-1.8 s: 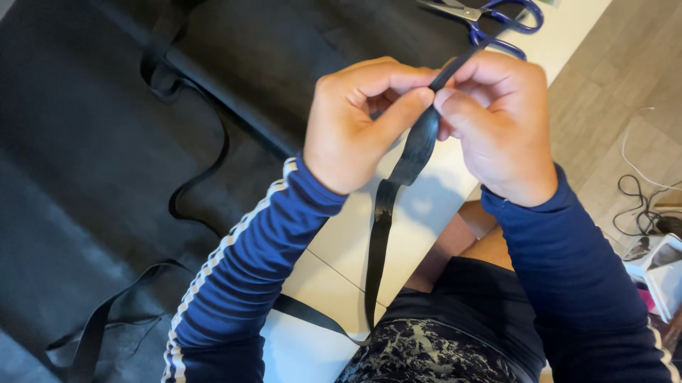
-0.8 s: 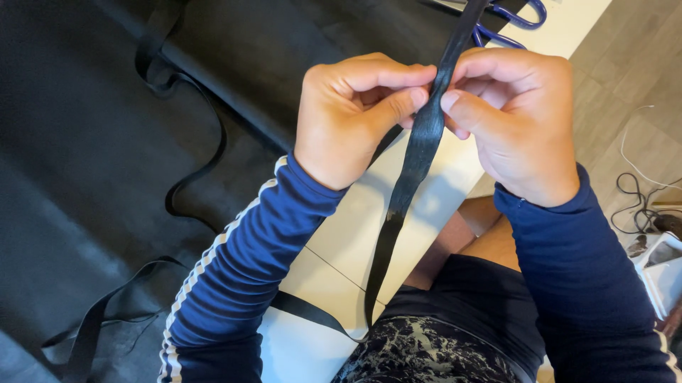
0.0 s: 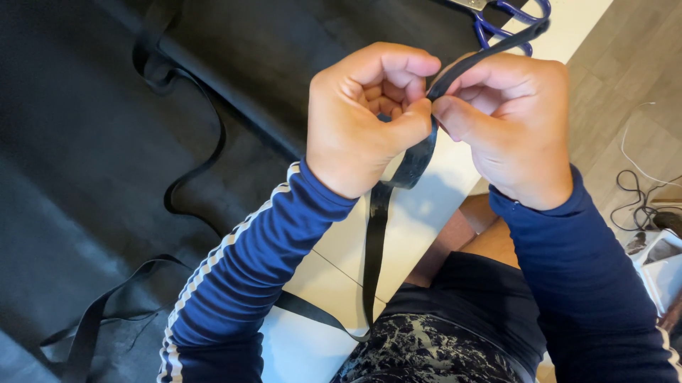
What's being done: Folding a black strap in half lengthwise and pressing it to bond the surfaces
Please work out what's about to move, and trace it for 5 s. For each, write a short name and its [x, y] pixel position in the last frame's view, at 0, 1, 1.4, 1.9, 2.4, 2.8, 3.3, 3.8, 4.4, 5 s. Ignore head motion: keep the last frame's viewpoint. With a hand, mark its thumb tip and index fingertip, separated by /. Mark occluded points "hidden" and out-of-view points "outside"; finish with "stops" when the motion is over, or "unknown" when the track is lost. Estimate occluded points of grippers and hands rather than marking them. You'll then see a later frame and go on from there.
long black strap: [380, 202] [381, 197] [400, 196] [388, 199] [380, 202] [375, 199] [382, 198] [381, 196] [379, 197] [392, 197]
left hand: [429, 108]/[435, 69] [431, 91]/[432, 48] [434, 102]/[432, 53] [435, 102]/[428, 57] [425, 96]/[423, 58] [423, 88]/[416, 49] [437, 91]/[426, 40] [432, 93]/[419, 43] [426, 86]/[413, 49] [438, 95]/[423, 52]
right hand: [436, 104]/[435, 96] [447, 87]/[446, 94] [447, 80]/[451, 86] [439, 100]/[443, 94] [439, 96]/[442, 98] [437, 90]/[440, 86] [456, 66]/[465, 66] [439, 89]/[446, 83] [436, 89]/[444, 85] [444, 89]/[454, 79]

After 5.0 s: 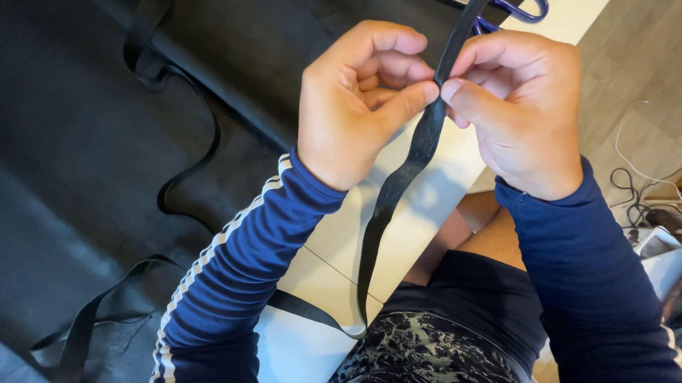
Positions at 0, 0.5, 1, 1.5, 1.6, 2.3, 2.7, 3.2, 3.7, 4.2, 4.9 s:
long black strap: [389, 194] [385, 195] [380, 196] [396, 197] [395, 197] [384, 198] [375, 198] [362, 213] [390, 195] [383, 196] [389, 197]
left hand: [435, 90]/[420, 46] [430, 97]/[425, 52] [438, 93]/[428, 35] [433, 88]/[418, 38] [432, 88]/[418, 37] [430, 93]/[408, 59] [421, 92]/[403, 67] [413, 86]/[409, 50] [439, 92]/[423, 47] [434, 88]/[423, 57] [442, 97]/[431, 45]
right hand: [441, 84]/[451, 75] [443, 97]/[445, 85] [460, 81]/[461, 74] [446, 89]/[449, 81] [449, 84]/[450, 80] [437, 91]/[442, 84] [434, 94]/[438, 88] [420, 110]/[428, 107] [454, 66]/[460, 74] [441, 85]/[450, 81] [440, 97]/[450, 91]

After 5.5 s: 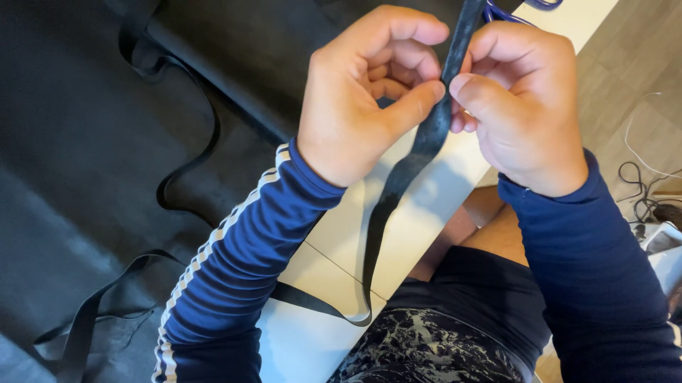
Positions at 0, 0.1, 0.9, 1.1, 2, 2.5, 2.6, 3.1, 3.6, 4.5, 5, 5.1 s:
long black strap: [392, 191] [407, 192] [385, 193] [380, 194] [412, 190] [391, 189] [397, 189] [415, 183] [392, 184] [401, 185] [381, 188] [382, 187]
left hand: [440, 86]/[440, 36] [442, 90]/[441, 40] [433, 93]/[440, 34] [426, 92]/[436, 38] [443, 86]/[430, 25] [433, 90]/[432, 29] [432, 89]/[431, 33] [451, 88]/[438, 23] [440, 72]/[438, 24] [435, 80]/[432, 14] [429, 85]/[426, 22] [430, 84]/[431, 21]
right hand: [449, 81]/[458, 86] [454, 85]/[459, 89] [442, 101]/[446, 83] [439, 101]/[437, 86] [447, 73]/[462, 67] [441, 91]/[446, 71] [449, 93]/[443, 70] [462, 67]/[477, 48] [452, 70]/[457, 73] [455, 72]/[455, 76] [443, 82]/[441, 88] [448, 84]/[445, 91]

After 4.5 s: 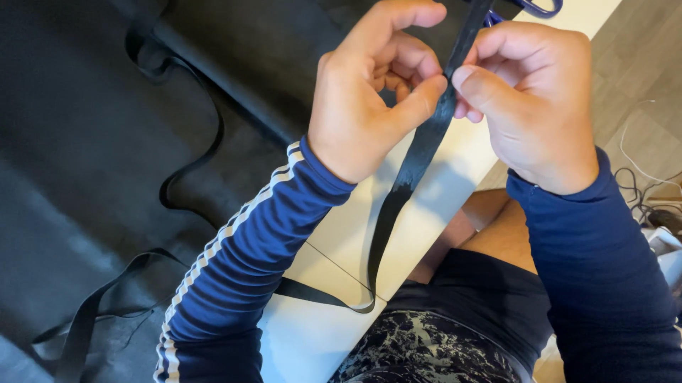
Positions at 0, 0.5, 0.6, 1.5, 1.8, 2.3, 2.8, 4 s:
long black strap: [404, 186] [384, 188] [385, 187] [390, 189] [392, 189] [427, 181] [403, 182] [390, 183]
left hand: [439, 84]/[437, 19] [432, 89]/[431, 27] [434, 87]/[436, 26] [444, 66]/[421, 11] [446, 54]/[423, 8] [449, 77]/[440, 33] [452, 85]/[441, 54] [441, 78]/[438, 37]
right hand: [458, 76]/[458, 80] [446, 86]/[444, 91] [451, 87]/[448, 95] [432, 99]/[434, 110] [434, 103]/[440, 111] [465, 51]/[468, 57] [466, 74]/[465, 80] [449, 83]/[451, 94]

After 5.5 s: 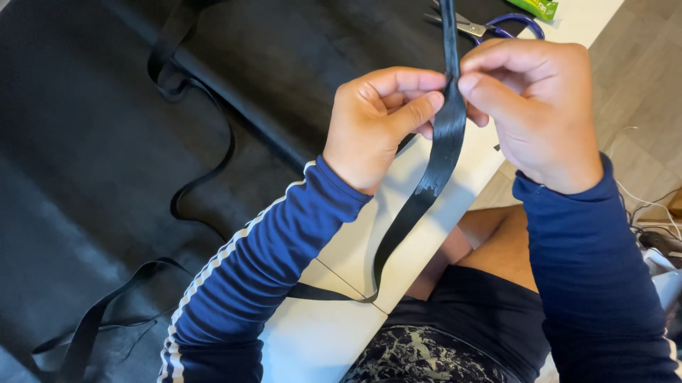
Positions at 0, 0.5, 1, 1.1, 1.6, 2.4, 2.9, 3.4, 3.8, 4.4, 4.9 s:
long black strap: [430, 185] [431, 186] [409, 188] [408, 189] [396, 189] [395, 189] [385, 189] [411, 189] [399, 190] stops
left hand: [442, 101]/[444, 80] [449, 115]/[442, 81] [443, 110]/[443, 97] [445, 109]/[444, 96] [430, 98]/[437, 81] [439, 98]/[431, 75] [437, 104]/[425, 80] [443, 113]/[434, 82] [442, 108]/[428, 68] [436, 102]/[427, 67] [435, 103]/[424, 74]
right hand: [459, 77]/[462, 84] [460, 96]/[460, 98] [450, 100]/[452, 110] [448, 99]/[451, 109] [447, 92]/[440, 99] [453, 87]/[456, 102] [442, 104]/[448, 113] [442, 106]/[448, 111] [446, 107]/[443, 111] [441, 107]/[444, 99] [441, 107]/[445, 102]

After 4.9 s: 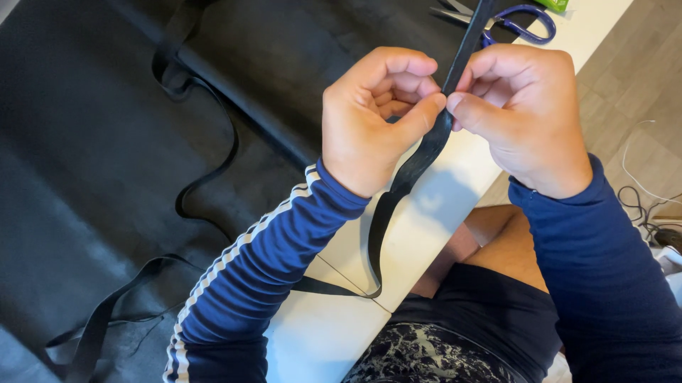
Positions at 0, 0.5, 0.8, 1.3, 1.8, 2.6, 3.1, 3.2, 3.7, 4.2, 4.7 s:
right hand: [447, 103]/[451, 98] [454, 89]/[464, 92] [446, 101]/[449, 92] [455, 94]/[462, 85] [448, 107]/[452, 97] [451, 104]/[456, 104] [450, 101]/[453, 107] [449, 102]/[452, 107] [455, 105]/[454, 116] [447, 105]/[458, 122] [446, 115]/[448, 121]

